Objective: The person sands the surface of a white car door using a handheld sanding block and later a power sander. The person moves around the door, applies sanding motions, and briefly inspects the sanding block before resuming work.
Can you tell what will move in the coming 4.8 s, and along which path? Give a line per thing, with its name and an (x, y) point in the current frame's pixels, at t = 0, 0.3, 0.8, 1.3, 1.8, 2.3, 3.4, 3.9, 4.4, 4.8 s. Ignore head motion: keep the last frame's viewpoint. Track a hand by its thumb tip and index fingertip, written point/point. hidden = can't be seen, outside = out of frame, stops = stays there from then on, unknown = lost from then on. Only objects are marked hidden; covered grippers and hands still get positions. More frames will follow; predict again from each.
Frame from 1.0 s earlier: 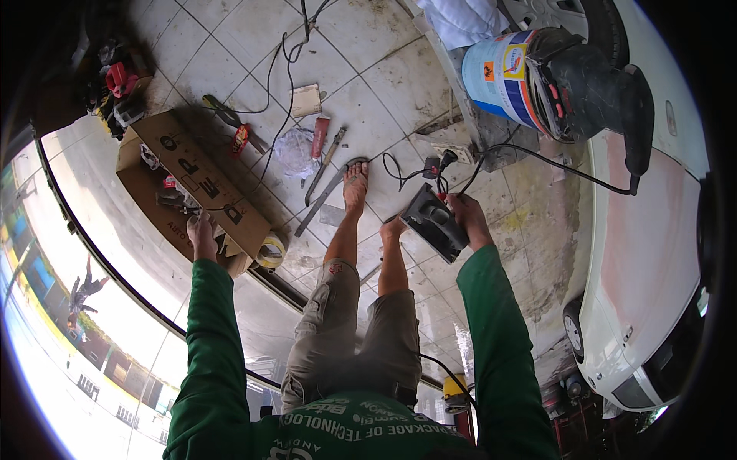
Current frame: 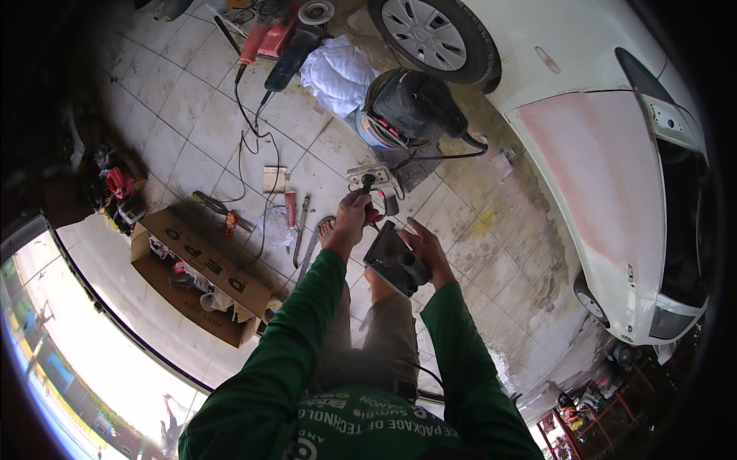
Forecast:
black rectangular sanding block: (395, 260) (449, 261) (513, 259) (546, 272) (535, 238) (440, 181) (412, 172) (423, 158) stops
black power sander: (417, 106) (417, 106) (417, 106) (393, 94) (396, 101) (405, 108) stops
black power plug with cord: (367, 184) (358, 177) (386, 175) (397, 180) (411, 186) (357, 182) (347, 195) (269, 122) hidden hidden
left hand: (370, 195)/(373, 192) (355, 183)/(347, 180) (389, 186)/(378, 182) (415, 91)/(378, 97) (412, 109)/(373, 103) (351, 199)/(340, 199) (358, 195)/(344, 197) (284, 128)/(278, 122) (321, 201)/(309, 183) (263, 308)/(259, 304)
right hand: (402, 232)/(406, 222) (454, 237)/(444, 231) (526, 226)/(500, 247) (556, 245)/(535, 256) (527, 229)/(519, 222) (435, 178)/(442, 167) (425, 165)/(432, 166) (576, 227)/(573, 212) unknown

